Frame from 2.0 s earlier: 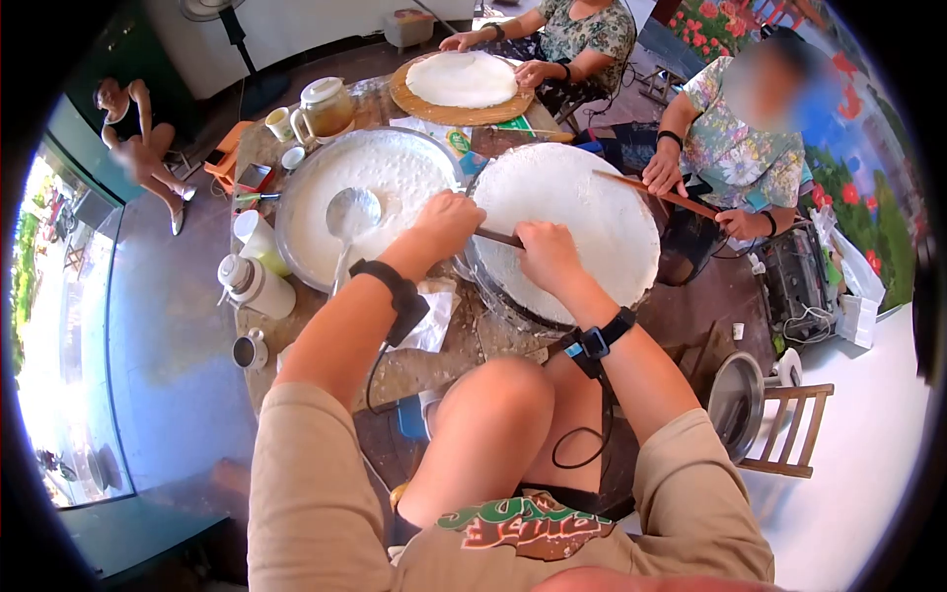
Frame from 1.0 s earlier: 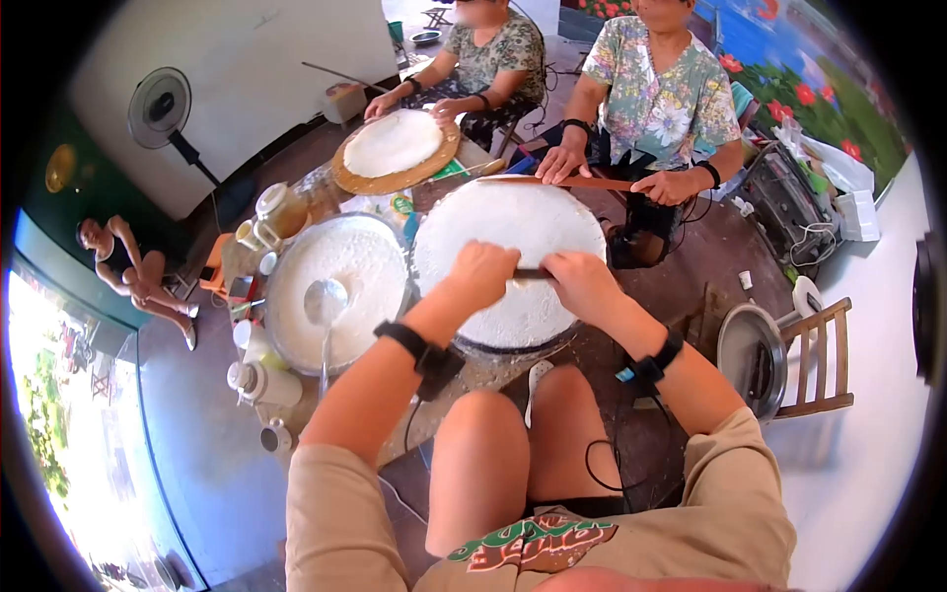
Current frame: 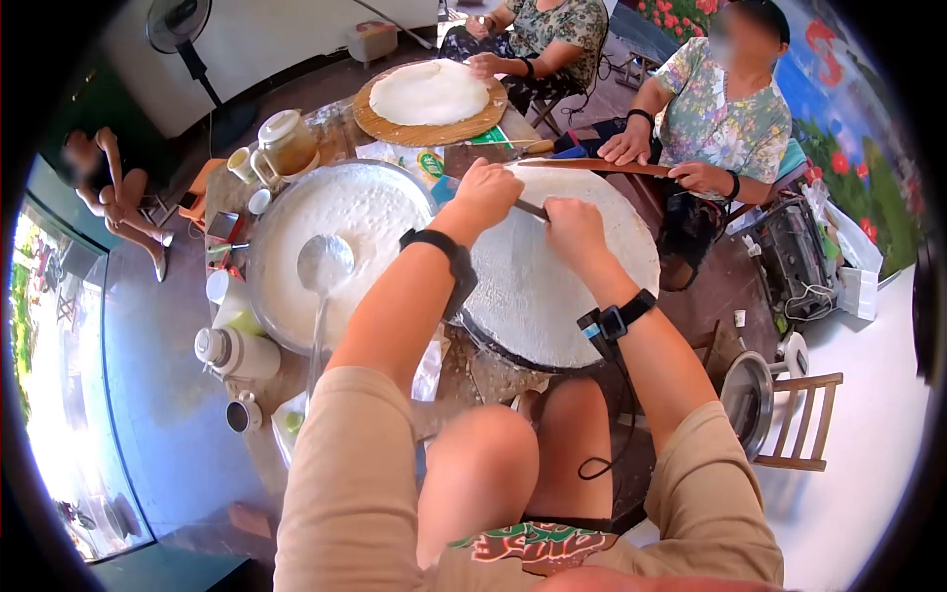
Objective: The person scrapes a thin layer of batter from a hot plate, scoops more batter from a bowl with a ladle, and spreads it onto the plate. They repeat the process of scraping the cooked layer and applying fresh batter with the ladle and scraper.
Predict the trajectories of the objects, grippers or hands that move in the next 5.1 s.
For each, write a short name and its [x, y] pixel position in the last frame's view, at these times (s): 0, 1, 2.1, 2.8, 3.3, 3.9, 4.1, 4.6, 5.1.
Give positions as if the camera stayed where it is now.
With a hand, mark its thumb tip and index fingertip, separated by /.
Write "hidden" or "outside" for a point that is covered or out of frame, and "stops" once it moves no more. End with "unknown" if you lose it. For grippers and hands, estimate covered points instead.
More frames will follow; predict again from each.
dark brown half-round scraper: [531, 209] [574, 381] [574, 187] [569, 326] [590, 387] [558, 189] [548, 177] [585, 194] [596, 268]
left hand: [501, 195]/[507, 201] [534, 384]/[537, 379] [545, 184]/[545, 184] [541, 316]/[543, 319] [545, 393]/[550, 392] [520, 194]/[522, 194] [519, 184]/[520, 183] [553, 188]/[556, 190] [563, 258]/[569, 259]
right hand: [556, 219]/[553, 218] [600, 385]/[596, 382] [598, 192]/[595, 191] [597, 329]/[596, 329] [607, 399]/[609, 395] [586, 195]/[577, 187] [573, 180]/[566, 173] [605, 199]/[600, 193] [617, 277]/[615, 274]

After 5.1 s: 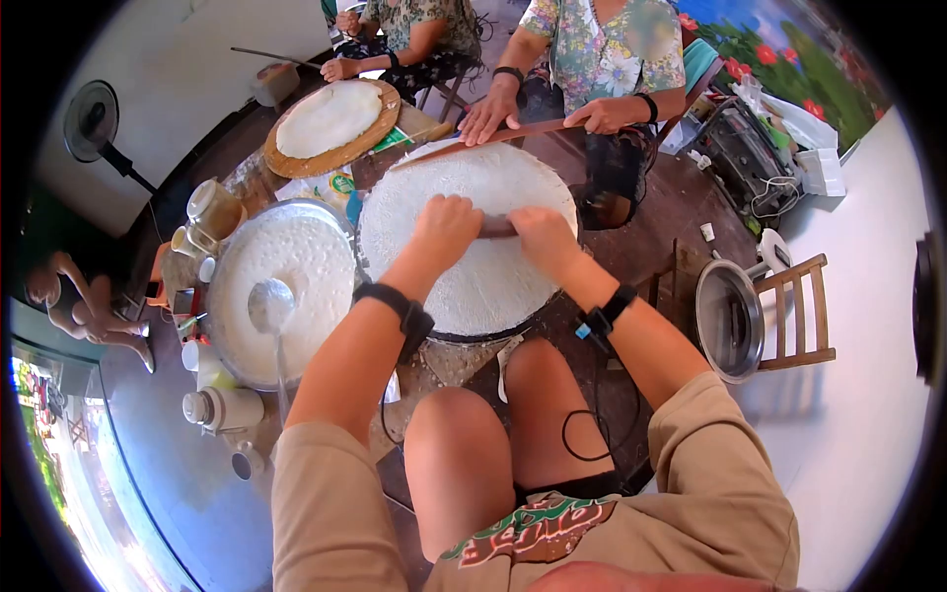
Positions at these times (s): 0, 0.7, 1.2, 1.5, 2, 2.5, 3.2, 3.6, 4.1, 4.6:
dark brown half-round scraper: [497, 226] [473, 341] [441, 308] [460, 344] [495, 370] [498, 406] [505, 394] [511, 400] [517, 402] [556, 390]
left hand: [462, 229]/[468, 228] [439, 343]/[439, 339] [487, 503]/[482, 476] [498, 535]/[494, 487] [292, 520]/[334, 527] [225, 547]/[270, 567] unknown
right hand: [522, 228]/[519, 226] [498, 329]/[473, 314] [478, 310]/[458, 299] [501, 346]/[480, 331] [511, 358]/[493, 365] [513, 396]/[494, 404] [517, 388]/[504, 391] [527, 385]/[515, 408] [533, 388]/[523, 401] [562, 388]/[548, 384]

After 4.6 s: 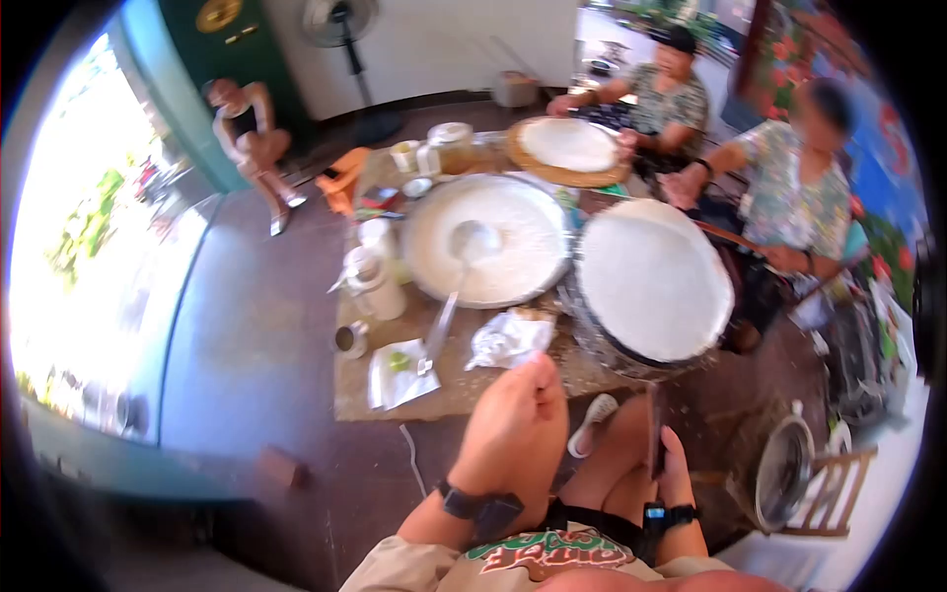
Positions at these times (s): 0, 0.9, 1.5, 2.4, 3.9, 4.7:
dark brown half-round scraper: [656, 431] [643, 435] [643, 432] [642, 434] [699, 387] [653, 435]
long metal ladle: [456, 287] [456, 287] [456, 287] [456, 287] [456, 287] [446, 148]
left hand: [537, 363]/[539, 387] [504, 297]/[524, 355] [551, 335]/[569, 355] [140, 531]/[45, 307] [451, 326]/[445, 308] [431, 228]/[429, 229]
right hand: [662, 430]/[651, 424] [649, 433]/[639, 425] [655, 430]/[646, 428] [652, 431]/[641, 429] [708, 391]/[697, 382] [666, 435]/[651, 423]

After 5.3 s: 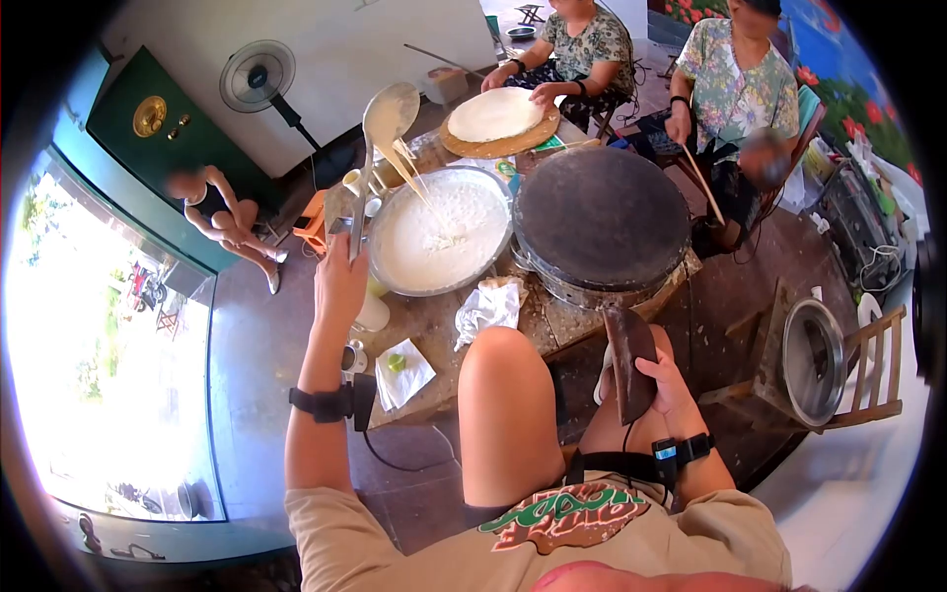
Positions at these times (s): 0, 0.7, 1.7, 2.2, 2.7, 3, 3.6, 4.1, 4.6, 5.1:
dark brown half-round scraper: [629, 363] [613, 370] [386, 346] [586, 343] [636, 347] [634, 348] [629, 353] [629, 350] [525, 232] [442, 223]
long metal ladle: [368, 166] [376, 197] [374, 203] [381, 222] [384, 232] [373, 229] [391, 259] [420, 245] [423, 274] [416, 278]
left hand: [361, 253]/[350, 238] [366, 276]/[351, 265] [371, 290]/[355, 266] [360, 300]/[353, 276] [366, 303]/[353, 281] [358, 304]/[345, 280] [373, 314]/[363, 308] [394, 277]/[393, 279] [404, 291]/[407, 305] [401, 313]/[392, 319]
right hand: [641, 360]/[626, 349] [623, 367]/[604, 356] [407, 362]/[385, 270] [596, 336]/[595, 291] [643, 344]/[640, 301] [643, 346]/[641, 304] [638, 350]/[632, 308] [635, 342]/[633, 306] [527, 236]/[534, 195] [438, 217]/[446, 203]

